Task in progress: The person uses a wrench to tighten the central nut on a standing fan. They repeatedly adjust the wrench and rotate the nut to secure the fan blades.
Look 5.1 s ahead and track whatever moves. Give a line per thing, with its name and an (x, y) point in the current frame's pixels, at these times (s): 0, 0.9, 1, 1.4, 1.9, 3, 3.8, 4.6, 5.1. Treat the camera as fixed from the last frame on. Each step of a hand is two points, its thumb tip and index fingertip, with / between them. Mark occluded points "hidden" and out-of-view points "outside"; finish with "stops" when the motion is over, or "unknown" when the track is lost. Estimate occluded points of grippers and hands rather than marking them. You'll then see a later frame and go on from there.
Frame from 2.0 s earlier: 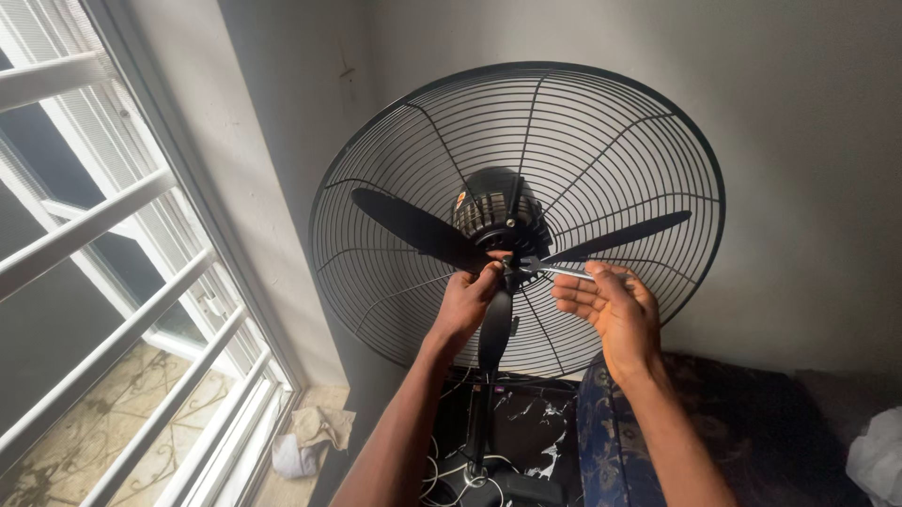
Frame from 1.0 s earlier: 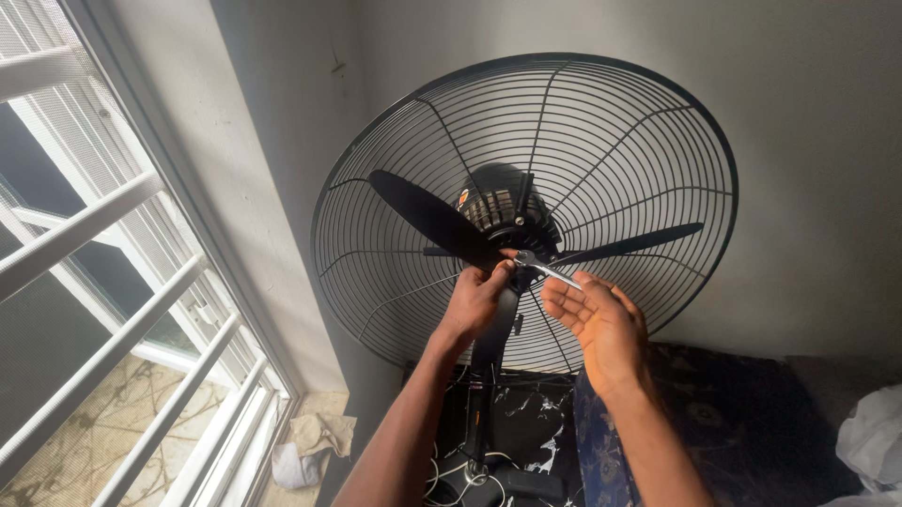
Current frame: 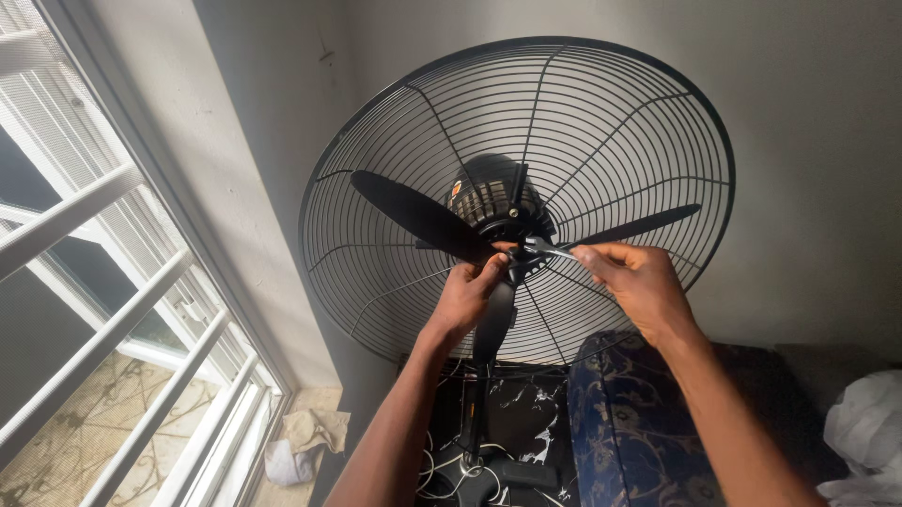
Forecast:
silver open-ended wrench: (569, 255) (538, 295) (509, 294) (529, 271) (554, 262) (557, 260) (553, 263) (548, 273) (556, 275)
left hand: (501, 255)/(518, 259) (502, 260)/(518, 258) (504, 265)/(518, 256) (511, 273)/(513, 259) stops
right hand: (580, 256)/(579, 260) (537, 284)/(533, 289) (512, 287)/(508, 287) (534, 277)/(531, 265) (564, 262)/(560, 266) (570, 264)/(564, 258) (561, 256)/(559, 262) (558, 275)/(549, 263) (563, 274)/(552, 267)

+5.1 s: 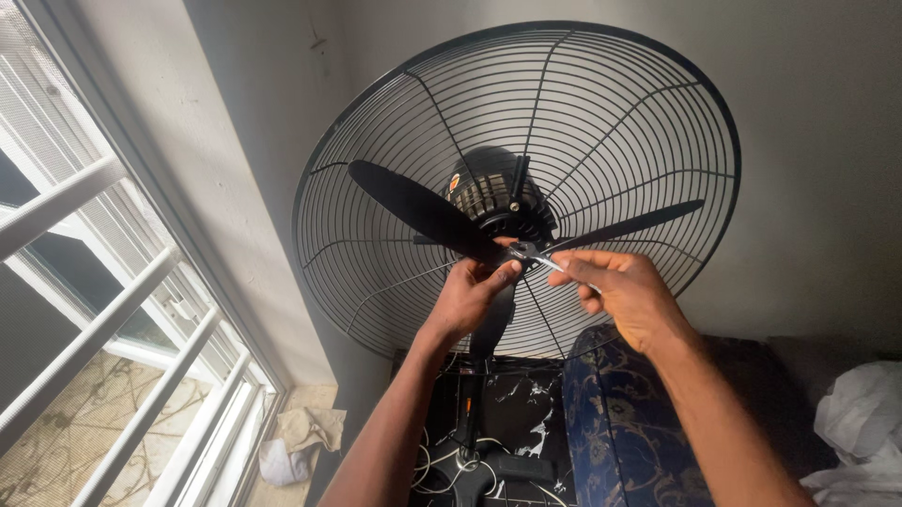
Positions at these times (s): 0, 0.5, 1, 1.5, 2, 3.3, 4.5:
silver open-ended wrench: (558, 268) (477, 264) (560, 257) (557, 262) (478, 269) (541, 274) (561, 261)
left hand: (516, 265)/(517, 249) (504, 276)/(508, 262) (514, 265)/(516, 248) (515, 266)/(516, 248) (510, 274)/(516, 278) (469, 375)/(481, 376) (503, 257)/(515, 245)
right hand: (566, 267)/(554, 260) (479, 257)/(488, 255) (570, 261)/(560, 253) (558, 258)/(553, 262) (482, 259)/(482, 266) (543, 274)/(545, 265) (573, 255)/(564, 255)

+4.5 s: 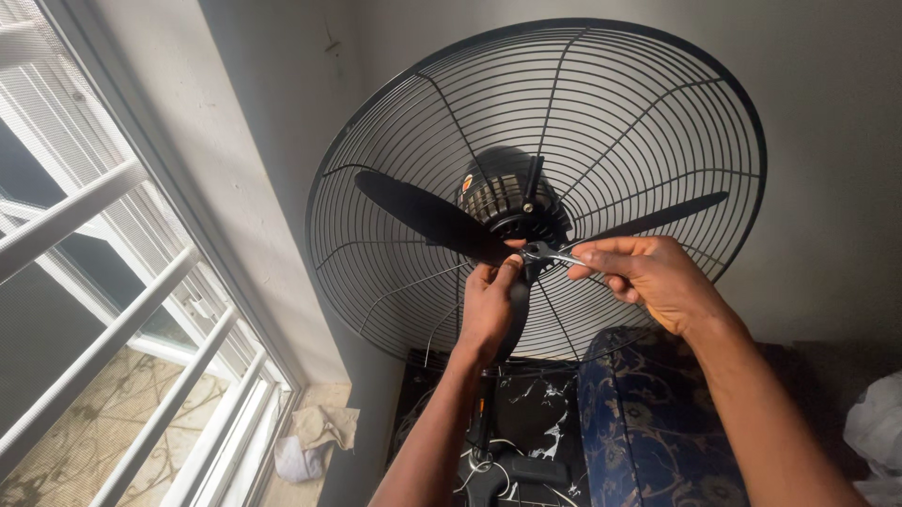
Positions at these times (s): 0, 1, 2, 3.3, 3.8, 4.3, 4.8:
silver open-ended wrench: (575, 262) (520, 273) (572, 251) (571, 263) (574, 258) stops
left hand: (515, 259)/(527, 246) (512, 257)/(519, 241) outside (506, 255)/(508, 259) (508, 251)/(514, 237) stops
right hand: (588, 256)/(578, 256) (524, 265)/(529, 252) (573, 246)/(563, 241) (580, 256)/(569, 251) (582, 251)/(574, 252) (588, 250)/(580, 248) (589, 249)/(575, 247)

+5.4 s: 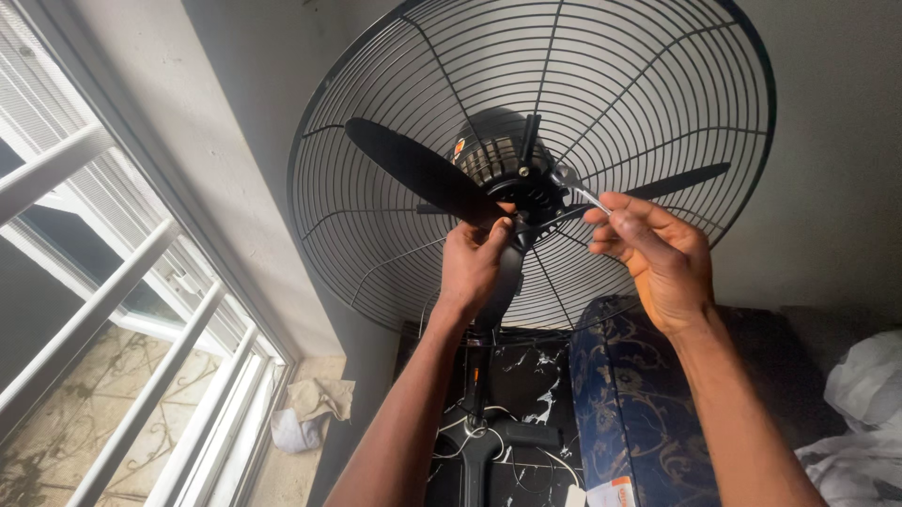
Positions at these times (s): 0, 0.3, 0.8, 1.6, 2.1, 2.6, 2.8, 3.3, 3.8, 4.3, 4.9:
silver open-ended wrench: (598, 204) (604, 205) (577, 227) (572, 244) (535, 255) (604, 228) (593, 229) (576, 225) (541, 259) (598, 235) (588, 223)
right hand: (624, 215)/(605, 199) (625, 208)/(612, 196) (615, 213)/(588, 221) (604, 237)/(575, 227) (556, 263)/(532, 237) (624, 227)/(608, 222) (622, 218)/(606, 224) (605, 217)/(591, 221) (540, 265)/(539, 256) (627, 224)/(596, 224) (619, 210)/(594, 217)

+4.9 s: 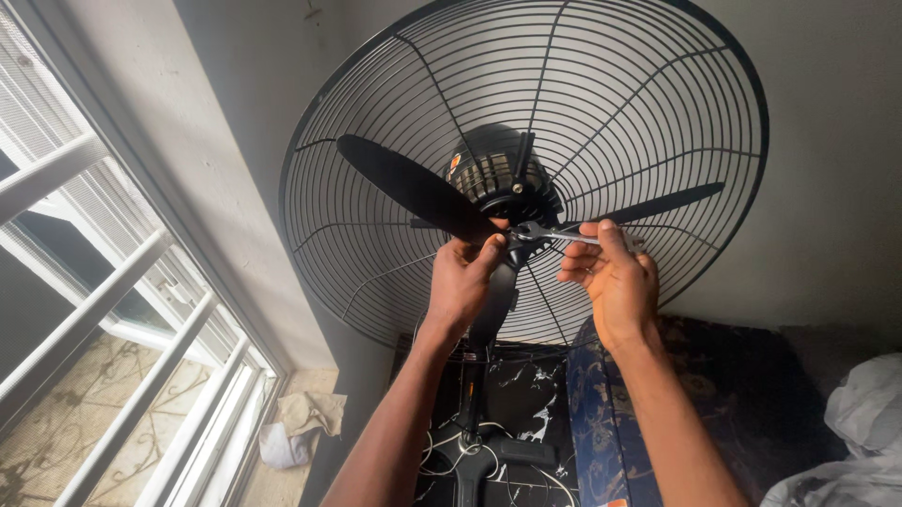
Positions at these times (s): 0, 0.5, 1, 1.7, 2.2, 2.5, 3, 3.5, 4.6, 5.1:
silver open-ended wrench: (578, 238) (539, 266) (547, 269) (505, 279) (551, 261) (585, 250) (566, 258) (492, 285) (536, 280) (537, 269)
right hand: (609, 226)/(584, 232) (562, 270)/(547, 255) (564, 270)/(549, 253) (507, 282)/(501, 254) (545, 280)/(549, 252) (597, 259)/(589, 244) (585, 271)/(572, 253) (484, 301)/(505, 270) (534, 285)/(539, 264) (527, 285)/(541, 261)

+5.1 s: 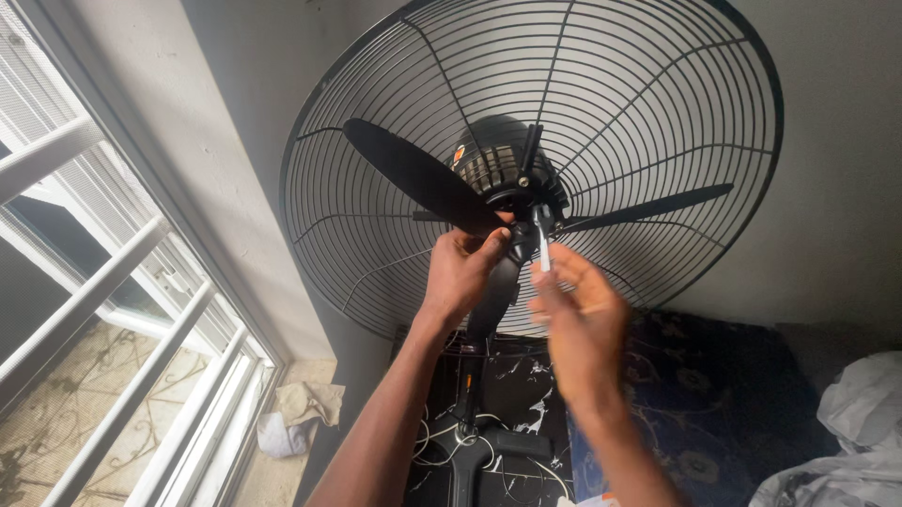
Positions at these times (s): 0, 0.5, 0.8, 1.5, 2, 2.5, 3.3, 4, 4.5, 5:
silver open-ended wrench: (545, 259) (577, 233) (569, 241) (519, 268) (579, 234) (551, 233) (571, 235) (518, 278) (580, 242) (577, 238)
right hand: (536, 275)/(549, 250) (594, 237)/(580, 228) (579, 251)/(570, 236) (509, 282)/(534, 249) (596, 241)/(582, 231) (573, 233)/(569, 225) (587, 233)/(575, 229) (510, 292)/(536, 264) (601, 244)/(586, 238) (598, 233)/(585, 231)

